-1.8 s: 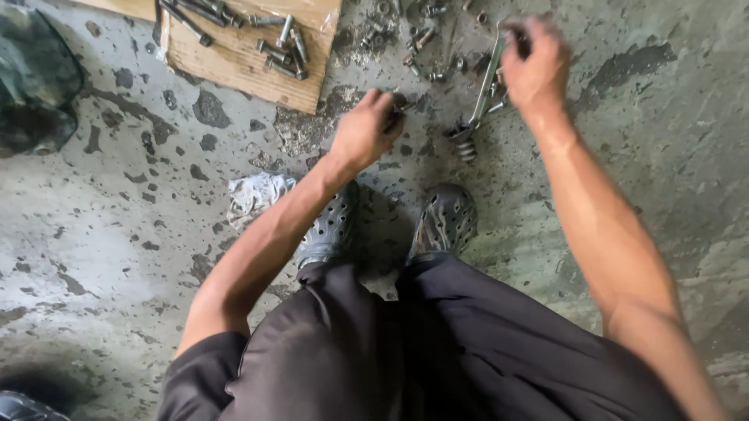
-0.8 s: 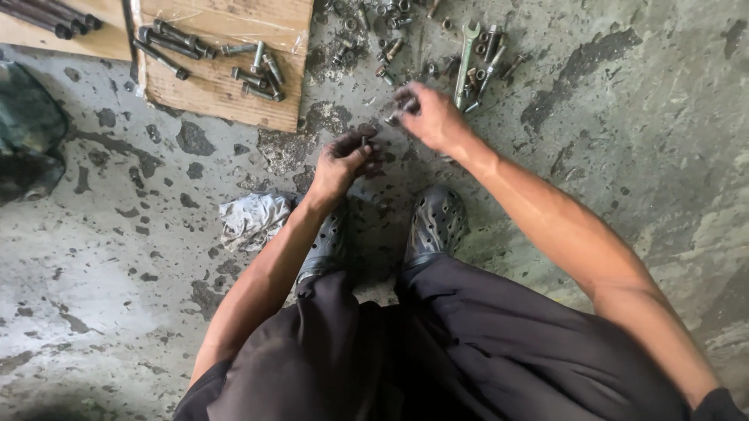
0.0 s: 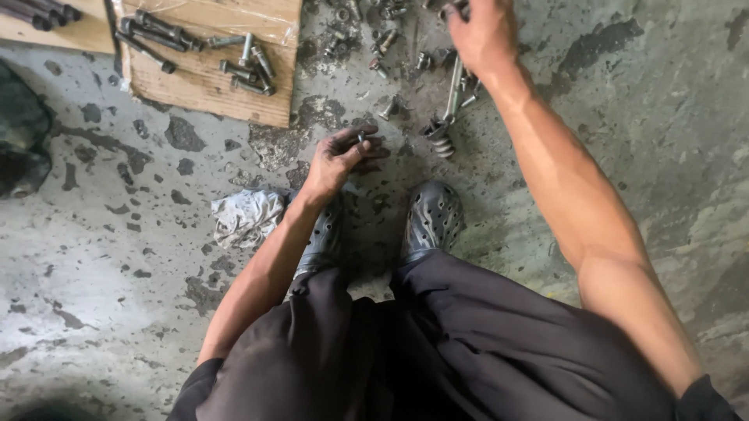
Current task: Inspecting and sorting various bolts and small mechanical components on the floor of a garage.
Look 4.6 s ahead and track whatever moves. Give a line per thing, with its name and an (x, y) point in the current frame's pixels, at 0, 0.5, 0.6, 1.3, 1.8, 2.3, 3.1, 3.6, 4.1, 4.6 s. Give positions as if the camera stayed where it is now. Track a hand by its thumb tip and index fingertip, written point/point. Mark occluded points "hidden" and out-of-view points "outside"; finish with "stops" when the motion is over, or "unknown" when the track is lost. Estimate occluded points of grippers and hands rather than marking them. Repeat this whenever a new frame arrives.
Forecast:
small thin bolt: (362, 138) (365, 144) (366, 146) (368, 142) (369, 139) (365, 134) (353, 133) (333, 129) (350, 135) hidden
short flange bolt: (390, 109) (390, 109) (390, 109) (390, 109) (390, 109) (390, 109) (390, 109) (381, 118) (373, 127) (365, 136)
left hand: (366, 144)/(375, 130) (365, 150)/(371, 129) (366, 153)/(375, 129) (365, 145)/(375, 135) (364, 146)/(375, 130) (360, 141)/(364, 132) (350, 140)/(358, 132) (341, 136)/(337, 129) (355, 143)/(348, 134) (363, 152)/(355, 132)
right hand: (454, 7)/outside (421, 10)/outside (428, 22)/outside (474, 6)/(461, 9) outside (425, 52)/(416, 57) (416, 84)/(422, 62) (377, 94)/(373, 64) (383, 130)/(377, 104) (378, 148)/(375, 121)

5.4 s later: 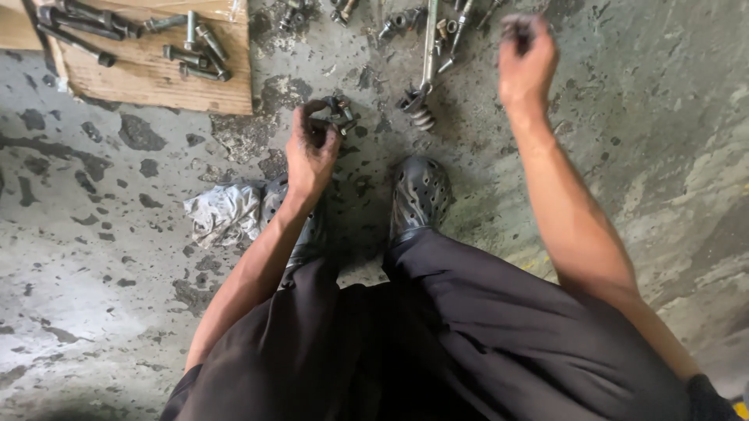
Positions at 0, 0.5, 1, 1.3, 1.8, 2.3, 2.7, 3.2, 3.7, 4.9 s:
ribbed metal worm-gear part: (417, 111) (417, 113) (426, 85) (408, 75) (402, 70) (401, 71) (437, 20) (435, 23) hidden (382, 81)
left hand: (332, 128)/(322, 106) (331, 128)/(323, 107) (330, 128)/(320, 108) (322, 127)/(316, 109) (342, 138)/(327, 128) (341, 139)/(325, 123) (341, 132)/(324, 125) (336, 138)/(324, 124) (339, 138)/(322, 119) (327, 121)/(323, 117)
right hand: (506, 30)/(505, 25) (415, 127)/(431, 96) (423, 100)/(435, 70) (414, 93)/(422, 66) (408, 83)/(409, 67) (406, 83)/(407, 63) (430, 63)/(431, 40) (441, 65)/(435, 14) (438, 46)/(432, 0) (395, 92)/(390, 71)

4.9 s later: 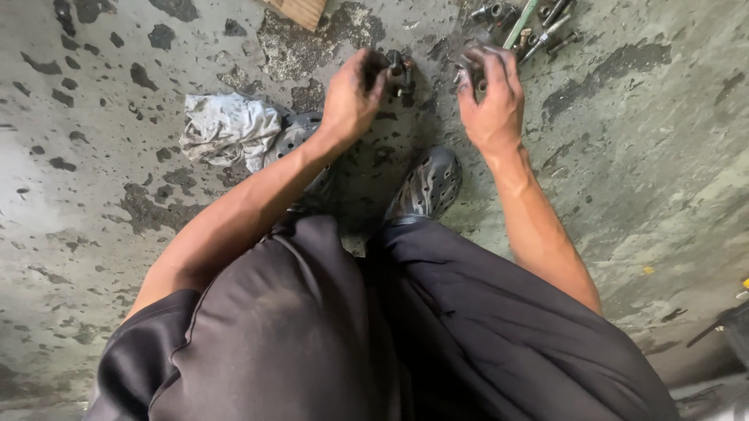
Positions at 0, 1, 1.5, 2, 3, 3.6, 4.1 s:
short flange bolt: (394, 61) (400, 87) (387, 75) (388, 86) stops
short rusty-headed bolt: (408, 72) (408, 72) (408, 72) (408, 66) (405, 89) stops
left hand: (385, 75)/(382, 69) (405, 102)/(408, 82) (387, 93)/(385, 76) stops
right hand: (464, 76)/(471, 53) (414, 101)/(415, 86) (437, 89)/(434, 73) (404, 76)/(419, 60) (402, 96)/(411, 80) stops

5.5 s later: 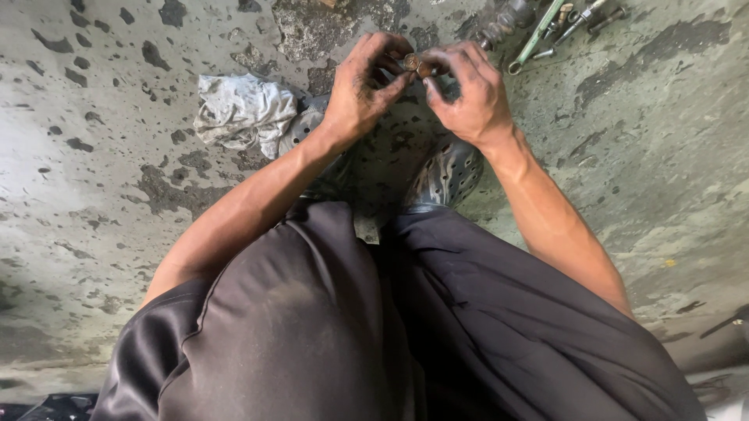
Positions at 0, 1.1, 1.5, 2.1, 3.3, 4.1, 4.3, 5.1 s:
ribbed metal worm-gear part: (507, 21) (507, 21) (507, 21) (507, 21) (507, 21) (507, 21) (507, 21) (476, 53)
short flange bolt: (411, 62) (391, 17) (392, 25) hidden (396, 24) outside outside outside
short rusty-headed bolt: (425, 69) outside stops
short silver bolt: hidden (425, 73) (454, 39) outside outside stops
left hand: (409, 78)/(406, 50) (386, 49)/(374, 13) (385, 48)/(371, 15) outside (410, 34)/(414, 4) outside (422, 7)/outside (445, 84)/(429, 79)
right hand: (428, 80)/(431, 58) (432, 87)/(442, 68) (457, 56)/(473, 51) outside (409, 93)/(417, 79) (395, 135)/(403, 112) (410, 165)/(422, 145) (554, 121)/(567, 111)

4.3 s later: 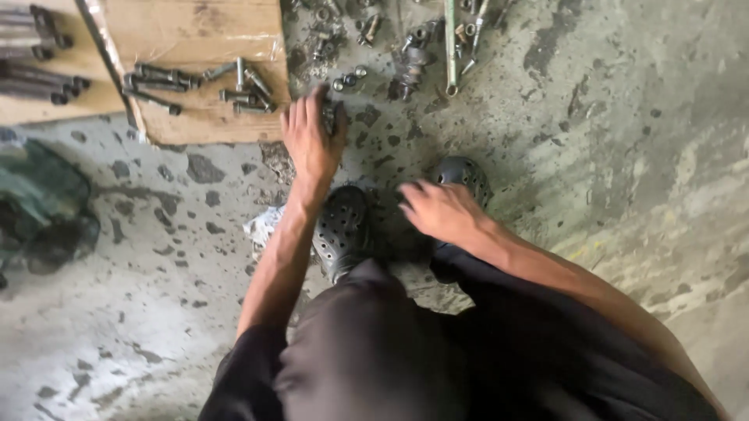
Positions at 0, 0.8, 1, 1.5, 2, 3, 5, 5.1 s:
ribbed metal worm-gear part: (411, 70) (404, 102) (407, 100) (406, 111) stops
left hand: (343, 105)/(329, 85) (398, 135)/(385, 138) (403, 132)/(384, 136) (474, 153)/(469, 146) (562, 117)/(545, 116) (546, 119)/(528, 120) (469, 128)/(463, 106) (472, 124)/(464, 103)
right hand: (404, 207)/(407, 187) (507, 106)/(517, 91) (509, 84)/(512, 65) outside (593, 50)/(584, 36) (520, 63)/(514, 43) unknown

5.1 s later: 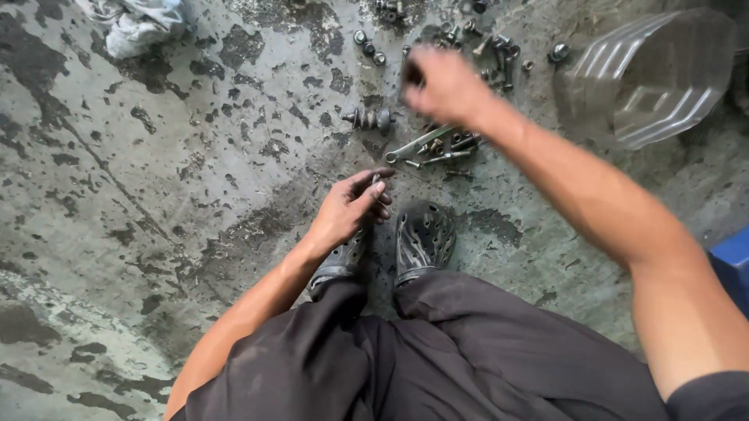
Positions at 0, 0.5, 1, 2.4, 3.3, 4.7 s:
small thin bolt: (376, 179) (387, 183) (376, 182) (361, 189) (374, 208) hidden
small metal nut: (407, 54) (394, 180) (381, 181) hidden hidden hidden
left hand: (380, 186)/(392, 173) (388, 198)/(396, 192) (380, 190)/(378, 165) (361, 200)/(371, 177) (370, 210)/(378, 204) (368, 232)/(376, 182)
right hand: (407, 88)/(414, 78) (395, 182)/(395, 178) (387, 173)/(389, 163) (424, 56)/(424, 38) (383, 215)/(385, 197) (381, 220)/(388, 211)

